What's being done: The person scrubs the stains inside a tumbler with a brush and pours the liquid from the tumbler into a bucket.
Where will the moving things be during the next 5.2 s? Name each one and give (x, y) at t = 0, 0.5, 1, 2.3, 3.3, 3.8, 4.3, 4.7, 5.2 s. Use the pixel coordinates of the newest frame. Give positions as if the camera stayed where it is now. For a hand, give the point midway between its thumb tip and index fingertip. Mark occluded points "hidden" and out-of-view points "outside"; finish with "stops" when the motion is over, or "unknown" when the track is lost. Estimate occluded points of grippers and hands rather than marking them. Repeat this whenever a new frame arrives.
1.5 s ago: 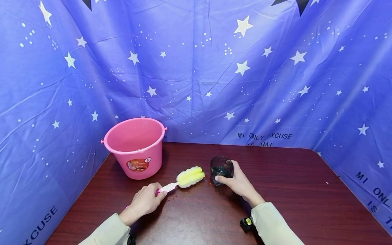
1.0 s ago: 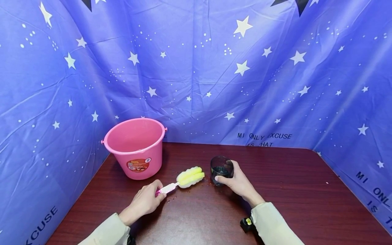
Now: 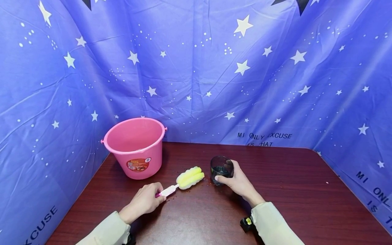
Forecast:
left hand: (168, 198) (167, 197) (166, 196) (166, 190) (155, 177) (149, 172) (143, 166) (138, 162) (136, 159)

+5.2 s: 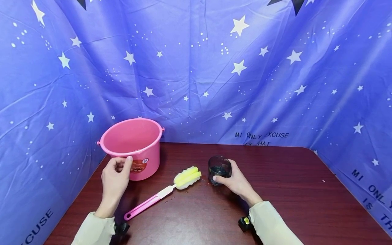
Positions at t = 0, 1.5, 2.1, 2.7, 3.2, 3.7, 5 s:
left hand: (133, 160) (130, 156) (128, 156) (121, 155) stops

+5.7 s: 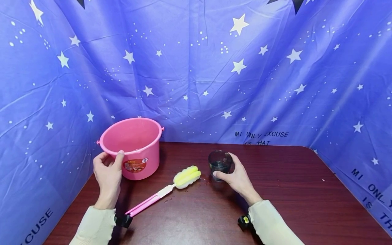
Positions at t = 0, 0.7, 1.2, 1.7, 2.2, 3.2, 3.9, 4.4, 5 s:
dark translucent tumbler: (220, 165) (218, 162) (214, 158) (211, 156) (208, 154) (202, 149) (197, 147) (195, 146) (192, 145)
right hand: (225, 164) (222, 160) (219, 157) (214, 155) (212, 152) (207, 146) (202, 145) (199, 144) (196, 143)

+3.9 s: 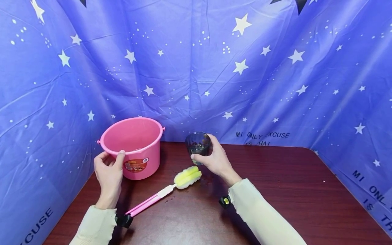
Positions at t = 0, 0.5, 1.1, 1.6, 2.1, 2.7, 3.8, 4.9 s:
dark translucent tumbler: (198, 148) (196, 146) (193, 145) (188, 143) (184, 140) (180, 138) (175, 137) (171, 133)
right hand: (203, 146) (200, 144) (197, 143) (193, 141) (189, 138) (184, 137) (179, 135) (175, 132)

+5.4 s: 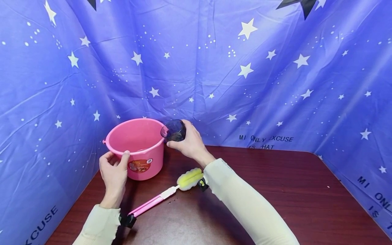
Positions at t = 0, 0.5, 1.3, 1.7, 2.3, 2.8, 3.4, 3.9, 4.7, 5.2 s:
dark translucent tumbler: (174, 132) (172, 131) (171, 129) (171, 127) stops
right hand: (178, 132) (178, 131) (176, 128) (176, 127) (174, 128) stops

